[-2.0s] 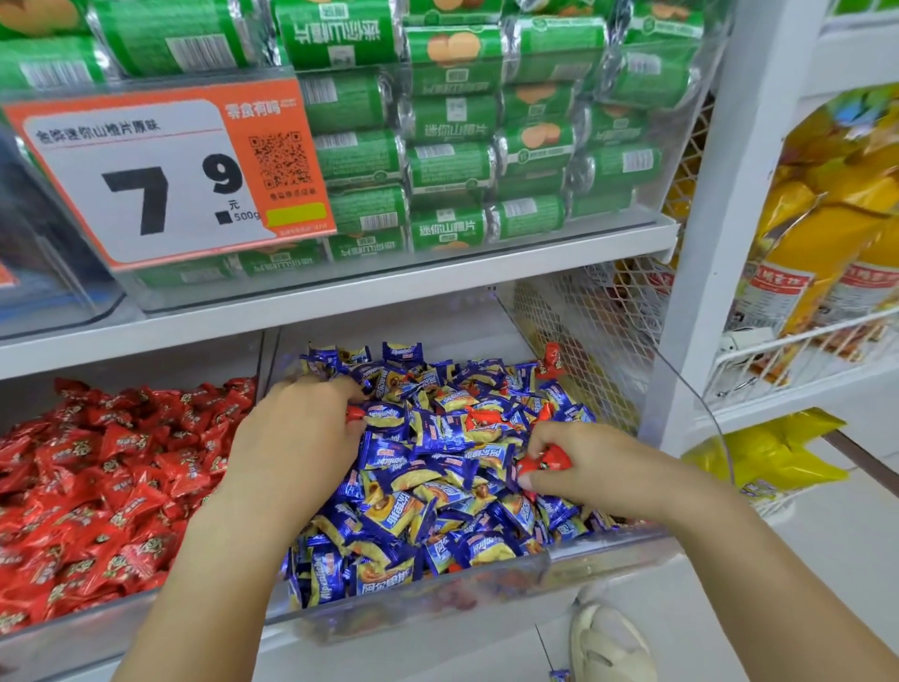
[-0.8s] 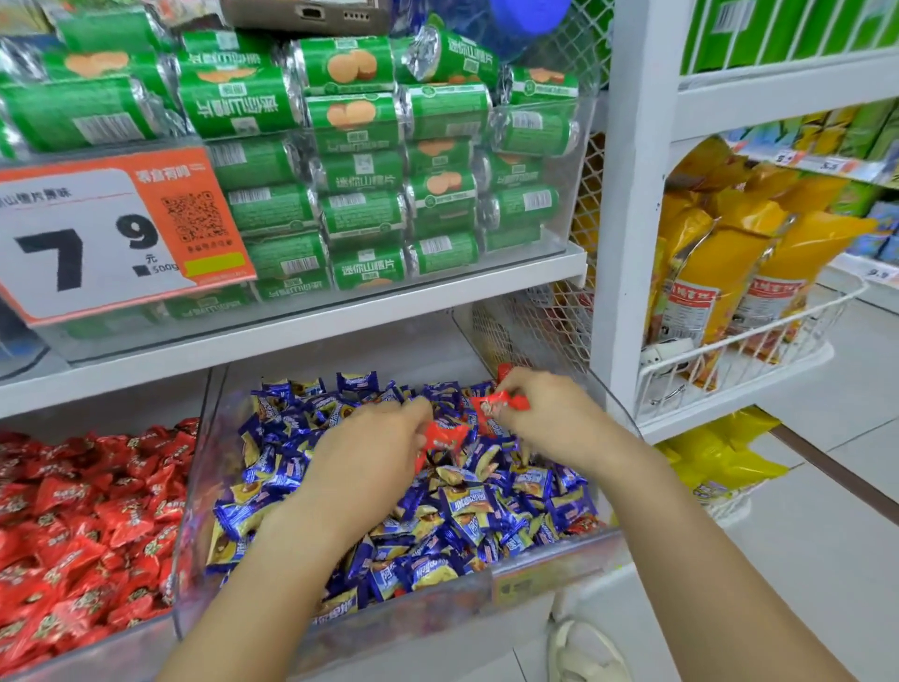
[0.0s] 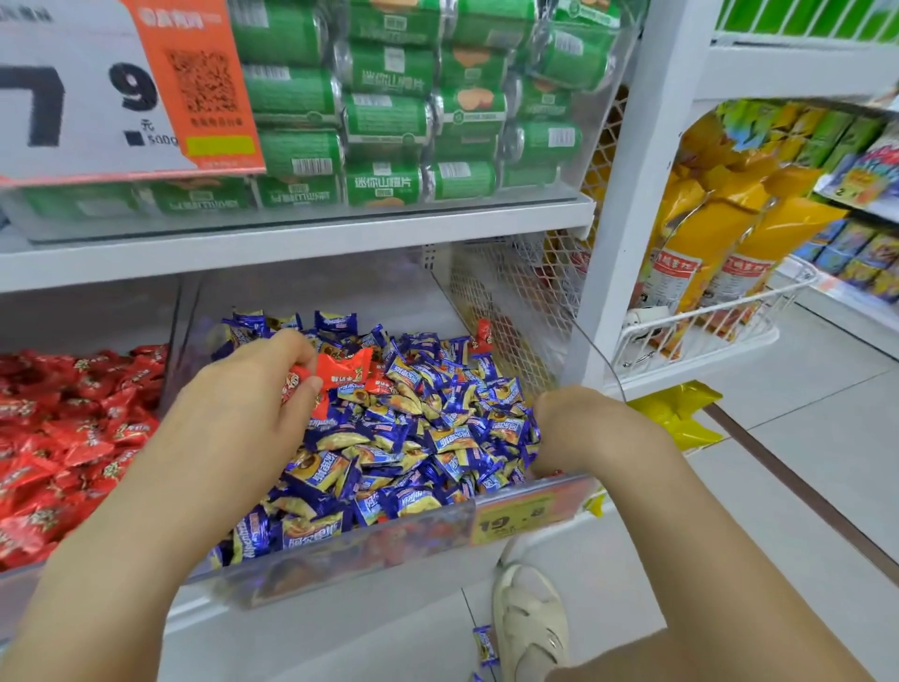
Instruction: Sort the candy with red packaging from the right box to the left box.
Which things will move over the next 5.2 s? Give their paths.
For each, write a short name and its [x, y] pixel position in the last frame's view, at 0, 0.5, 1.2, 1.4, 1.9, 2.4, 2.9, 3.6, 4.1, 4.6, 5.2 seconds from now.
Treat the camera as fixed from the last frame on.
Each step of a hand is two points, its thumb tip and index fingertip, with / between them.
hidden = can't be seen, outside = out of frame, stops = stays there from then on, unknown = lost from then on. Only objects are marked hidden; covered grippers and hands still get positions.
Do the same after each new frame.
bunch of red wrapped candies: [332, 375] [322, 369] [331, 405] [330, 408] [284, 385] [305, 396] [10, 391] hidden hidden hidden hidden
bunch of red wrapped candies: [518, 398] [513, 397] [421, 347] [381, 373] [421, 331] [402, 374] [171, 347] hidden hidden hidden hidden
red wrapped candy: [483, 336] [483, 336] [483, 336] [483, 336] [483, 336] [483, 336] [483, 336] [483, 336] [483, 336] [434, 339] [353, 343]
left hand: [319, 371]/[315, 369] [311, 368]/[309, 366] [326, 406]/[322, 396] [327, 408]/[336, 364] [287, 394]/[321, 339] [330, 382]/[331, 369] [105, 362]/[71, 389] [24, 370]/[49, 381] [295, 400]/[253, 384] [259, 378]/[240, 336] [247, 356]/[233, 342]
right hand: [531, 462]/[550, 446] [490, 421]/[477, 404] [389, 362]/[378, 345] [368, 392]/[352, 352] [396, 343]/[385, 319] [386, 393]/[388, 378] [110, 368]/[140, 352] [254, 347]/[240, 339] [472, 358]/[478, 341] [409, 301]/[426, 327] [306, 296]/[298, 328]

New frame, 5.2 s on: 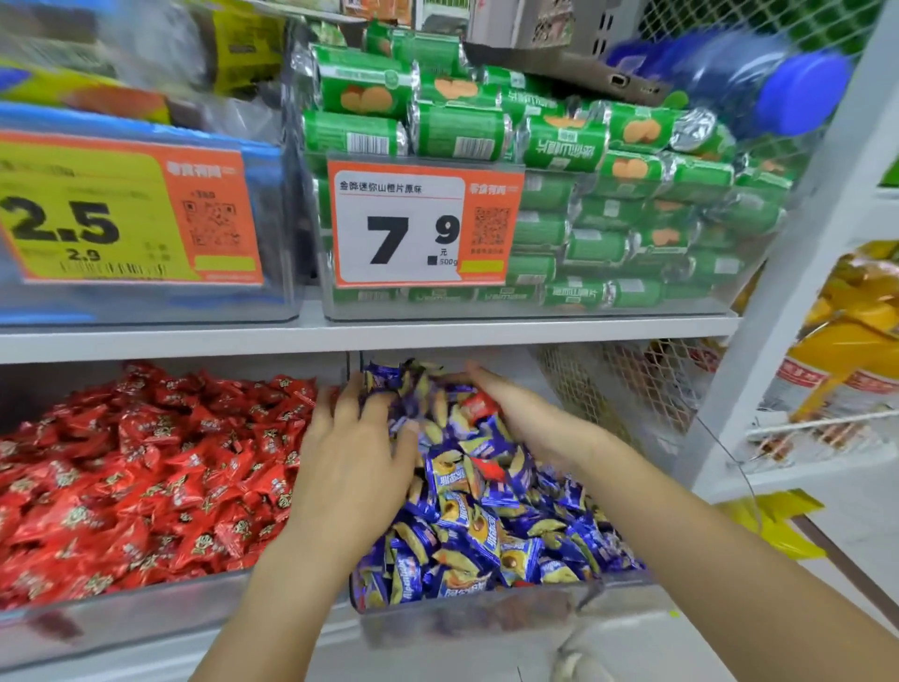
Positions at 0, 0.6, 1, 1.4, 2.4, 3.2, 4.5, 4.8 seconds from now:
bunch of red wrapped candies: hidden hidden hidden hidden [481, 407] [504, 390] [481, 389] [466, 383]
bunch of red wrapped candies: hidden hidden hidden [566, 521] [537, 420] [535, 424] [526, 443] [571, 431]
left hand: [418, 414]/[392, 396] [484, 433]/[496, 391] [496, 453]/[504, 441] [464, 402]/[473, 414] [496, 408]/[504, 389] [509, 408]/[512, 401] [479, 392]/[467, 405] [472, 389]/[455, 397]
right hand: [460, 365]/[439, 388] [508, 499]/[471, 452] [540, 461]/[510, 432] [516, 546]/[499, 502] [537, 421]/[529, 393] [544, 420]/[524, 418] [522, 457]/[503, 447] [542, 441]/[530, 444]

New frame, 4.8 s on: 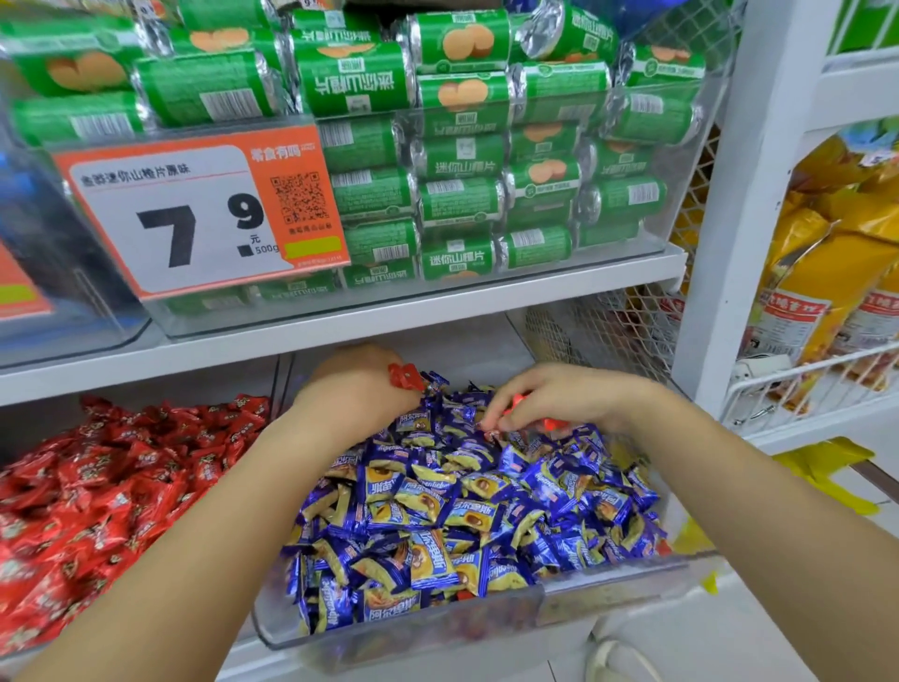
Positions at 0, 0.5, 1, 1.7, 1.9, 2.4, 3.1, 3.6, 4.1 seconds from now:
bunch of red wrapped candies: [406, 377] [405, 398] [234, 469] [64, 479] hidden hidden hidden hidden hidden
bunch of red wrapped candies: [527, 413] [501, 415] [507, 428] [121, 447] hidden hidden hidden hidden hidden
left hand: [410, 383]/[398, 393] [417, 393]/[397, 394] [294, 461]/[264, 481] [80, 453]/[81, 441] [30, 446]/[56, 424] [125, 474]/[92, 436] [338, 459]/[292, 405] [333, 462]/[301, 407] [327, 464]/[304, 408]
right hand: [497, 428]/[483, 433] [481, 425]/[504, 431] [471, 414]/[515, 431] [45, 474]/[106, 439] [122, 487]/[164, 427] [283, 493]/[295, 412] [560, 479]/[618, 523] [477, 381]/[494, 365] [414, 521]/[401, 446]

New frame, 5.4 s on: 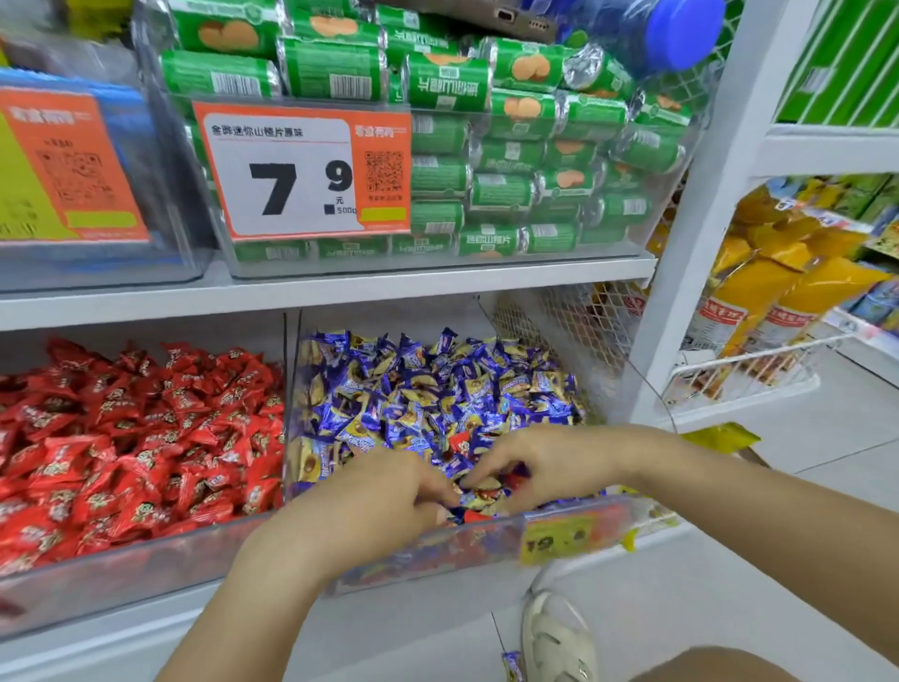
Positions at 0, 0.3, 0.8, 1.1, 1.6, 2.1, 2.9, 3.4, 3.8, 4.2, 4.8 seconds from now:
handful of mixed blue and red candies: [478, 499] [472, 489] [469, 492] [466, 444] [476, 404] hidden hidden hidden hidden hidden hidden
bunch of red wrapped candies: hidden hidden hidden hidden hidden [449, 428] [455, 436] [435, 394] [447, 421] [460, 448] [449, 430]
bunch of red wrapped candies: hidden hidden hidden hidden hidden [515, 406] [512, 437] [527, 449] [534, 395] [497, 417] [571, 440]
left hand: [450, 501]/[463, 507] [430, 498]/[429, 464] [459, 542]/[430, 469] [465, 483]/[453, 399] [406, 388]/[409, 336] [441, 437]/[453, 414] [459, 429]/[448, 423] [458, 382]/[446, 377] [455, 423]/[455, 416] [474, 452]/[485, 441] [465, 430]/[463, 430]
right hand: [495, 515]/[462, 487] [516, 476]/[493, 438] [505, 526]/[475, 452] [473, 478]/[455, 452] [524, 391]/[527, 363] [522, 416]/[513, 393] [484, 455]/[490, 449] [506, 469]/[517, 465] [520, 384]/[546, 389] [486, 418]/[482, 401] [545, 455]/[554, 442]

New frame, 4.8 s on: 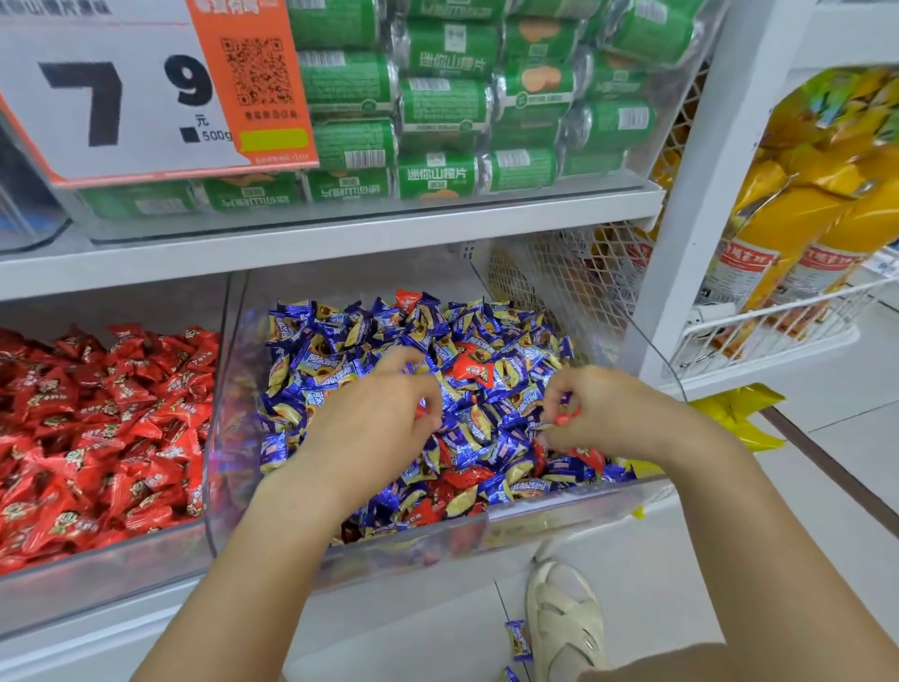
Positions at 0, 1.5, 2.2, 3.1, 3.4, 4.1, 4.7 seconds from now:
bunch of red wrapped candies: [421, 411] [391, 402] outside hidden hidden hidden hidden
bunch of red wrapped candies: [565, 416] [494, 352] [133, 409] hidden hidden hidden hidden
handful of mixed blue and red candies: hidden hidden hidden hidden hidden [414, 505] [373, 513]
left hand: [440, 410]/[438, 410] [423, 404]/[418, 391] outside [298, 410]/[249, 343] [308, 401]/[256, 341] [390, 502]/[381, 480] [253, 416]/[222, 332]
right hand: [535, 434]/[545, 419] [477, 353]/[478, 346] [76, 426]/[94, 421] [442, 424]/[428, 409] [419, 506]/[392, 478] [418, 488]/[447, 522] [329, 494]/[350, 520]

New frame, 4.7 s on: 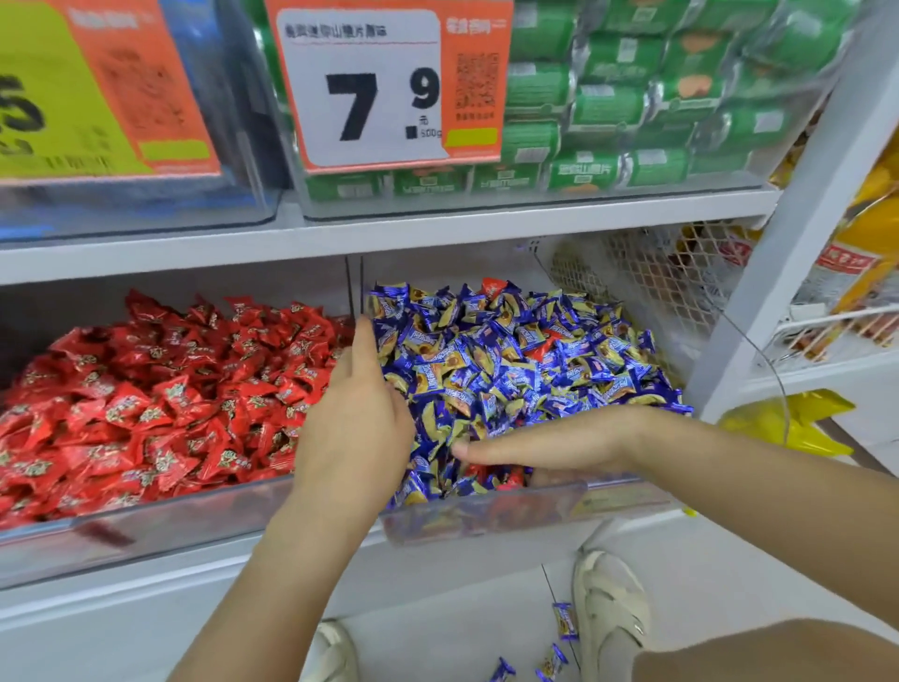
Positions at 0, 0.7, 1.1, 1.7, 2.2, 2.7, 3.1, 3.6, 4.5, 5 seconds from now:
handful of mixed blue and red candies: [489, 471] [483, 390] [511, 348] hidden hidden hidden hidden hidden hidden hidden
bunch of red wrapped candies: hidden hidden [484, 357] [517, 333] [518, 353] [484, 342] [480, 352] [517, 471] [511, 442] hidden
bunch of red wrapped candies: hidden hidden hidden [580, 381] [568, 381] [617, 345] [568, 391] [577, 338] [587, 328] [596, 318]
left hand: [383, 379]/[359, 304] [388, 392]/[355, 305] [393, 390]/[373, 320] [495, 355]/[510, 308] [535, 349]/[542, 303] [509, 340]/[487, 332] [503, 344]/[478, 356] [523, 475]/[532, 453] [504, 416]/[517, 423] [512, 431]/[519, 426]
right hand: [456, 450]/[457, 479] [490, 423]/[502, 400] [549, 343]/[546, 315] [563, 386]/[552, 327] [580, 386]/[551, 355] [616, 364]/[605, 354] [539, 407]/[581, 398] [564, 340]/[554, 318] [563, 340]/[584, 342] [551, 325]/[563, 314]

